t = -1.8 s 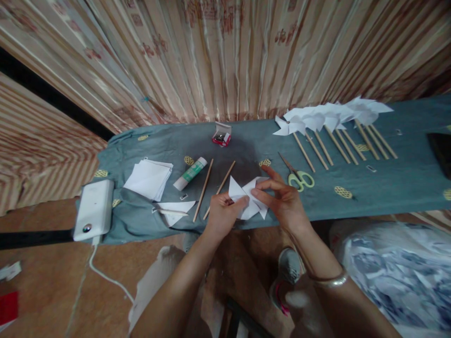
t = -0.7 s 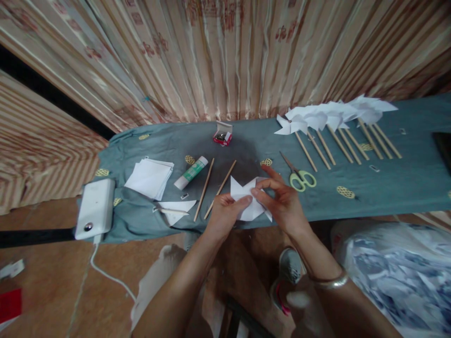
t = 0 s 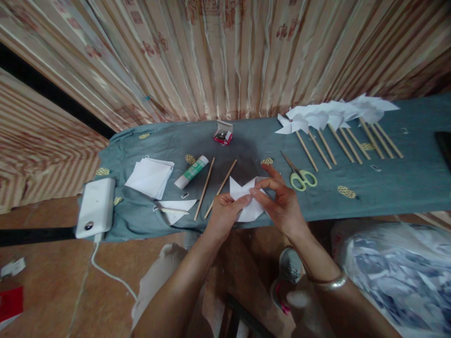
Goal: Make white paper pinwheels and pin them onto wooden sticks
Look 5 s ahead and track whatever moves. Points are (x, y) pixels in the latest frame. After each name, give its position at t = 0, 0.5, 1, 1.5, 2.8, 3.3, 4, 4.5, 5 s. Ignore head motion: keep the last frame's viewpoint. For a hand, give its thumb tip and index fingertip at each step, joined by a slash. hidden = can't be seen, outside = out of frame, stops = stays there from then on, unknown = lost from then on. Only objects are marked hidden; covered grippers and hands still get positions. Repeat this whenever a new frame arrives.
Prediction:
white paper pinwheel: (250, 197) (250, 197) (250, 203) (260, 215) (224, 174) (225, 178) (228, 180) (239, 184) (241, 188)
metal thumbtack: hidden hidden hidden hidden hidden hidden hidden (258, 193) (246, 193)
left hand: (256, 196)/(252, 198) (254, 198)/(251, 198) (256, 204)/(252, 206) (270, 223)/(265, 216) (225, 175)/(222, 173) (226, 179)/(224, 179) (230, 181)/(229, 179) (238, 185)/(241, 185) (245, 193)/(246, 195)
right hand: (253, 190)/(253, 191) (252, 192)/(253, 193) (252, 197)/(253, 198) (263, 206)/(268, 198) (274, 174)/(266, 174) (266, 180)/(261, 178) (268, 181)/(262, 182) (265, 196)/(262, 196) (252, 195)/(249, 195)

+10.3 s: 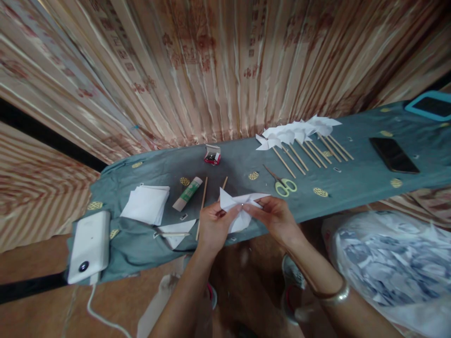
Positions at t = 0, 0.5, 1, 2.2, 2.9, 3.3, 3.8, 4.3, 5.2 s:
right hand: (240, 211)/(243, 207) (241, 208)/(242, 209) (241, 209)/(243, 208) (242, 210)/(244, 208) (243, 208)/(246, 206) (244, 206)/(247, 202) (247, 205)/(248, 203) (245, 207)/(250, 202) (245, 207)/(250, 200)

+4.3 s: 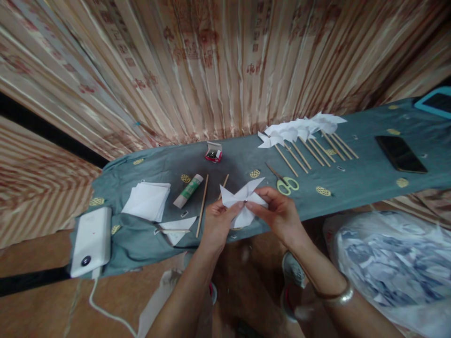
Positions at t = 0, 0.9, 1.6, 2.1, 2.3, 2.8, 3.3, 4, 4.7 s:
white paper pinwheel: (245, 200) (244, 200) (249, 203) (252, 201) (255, 203) (247, 226) (243, 241) (243, 229) (242, 226)
wooden stick: (225, 182) (225, 182) (219, 199) (225, 200) (232, 208) (230, 250) (231, 242) (233, 235) (231, 232)
metal thumbtack: (245, 202) hidden (251, 203) (254, 202) (257, 204) (249, 227) hidden hidden hidden
left hand: (247, 203)/(243, 201) (248, 203)/(244, 201) (219, 199)/(225, 190) (227, 200)/(230, 194) (236, 206)/(235, 200) (234, 231)/(238, 239) (235, 233)/(241, 238) (241, 232)/(247, 250) (241, 229)/(247, 246)
right hand: (246, 204)/(251, 200) (246, 204)/(251, 198) (253, 205)/(259, 199) (254, 204)/(259, 199) (259, 206)/(263, 200) (249, 227)/(250, 224) (247, 240)/(246, 238) (254, 228)/(243, 221) (252, 226)/(241, 219)

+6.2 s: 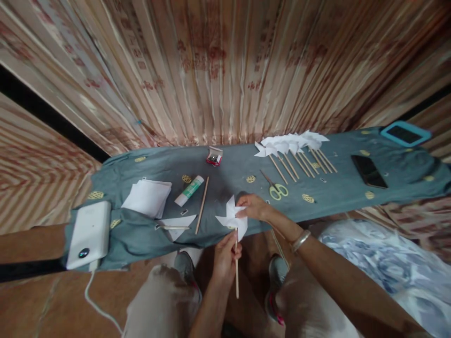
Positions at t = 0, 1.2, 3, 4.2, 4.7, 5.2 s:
white paper pinwheel: (235, 219) (232, 217) (227, 173) (227, 166) (241, 175) (239, 173)
wooden stick: (237, 261) (235, 260) (226, 208) (226, 203) (236, 209) (235, 207)
metal thumbtack: hidden hidden (227, 173) (227, 166) (241, 174) (239, 173)
left hand: (242, 234)/(239, 233) (240, 232)/(237, 233) (230, 189)/(228, 191) (231, 194)/(229, 194) (241, 202)/(239, 204) (240, 201)/(237, 201)
right hand: (236, 218)/(235, 212) (230, 209)/(231, 206) unknown

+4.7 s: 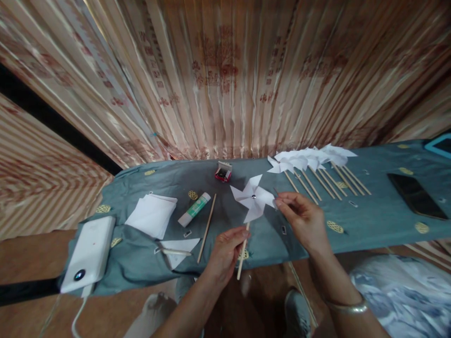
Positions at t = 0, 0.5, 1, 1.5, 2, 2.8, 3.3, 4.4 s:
white paper pinwheel: (253, 196) (251, 195) (248, 193) (248, 192) (251, 194) (245, 191) stops
metal thumbtack: (253, 196) (251, 195) (248, 193) (248, 192) (251, 194) (245, 191) stops
left hand: (252, 232)/(250, 231) (250, 230)/(248, 228) (250, 228)/(247, 226) (250, 228)/(248, 226) (250, 230)/(249, 229) (246, 226)/(243, 223) (248, 228)/(246, 225) (250, 228)/(248, 225)
right hand: (276, 201)/(277, 197) (270, 205)/(274, 199) (261, 208)/(267, 196) (252, 213)/(255, 203) (280, 199)/(280, 191) (268, 205)/(266, 200) (263, 208)/(263, 213) (254, 214)/(260, 230)

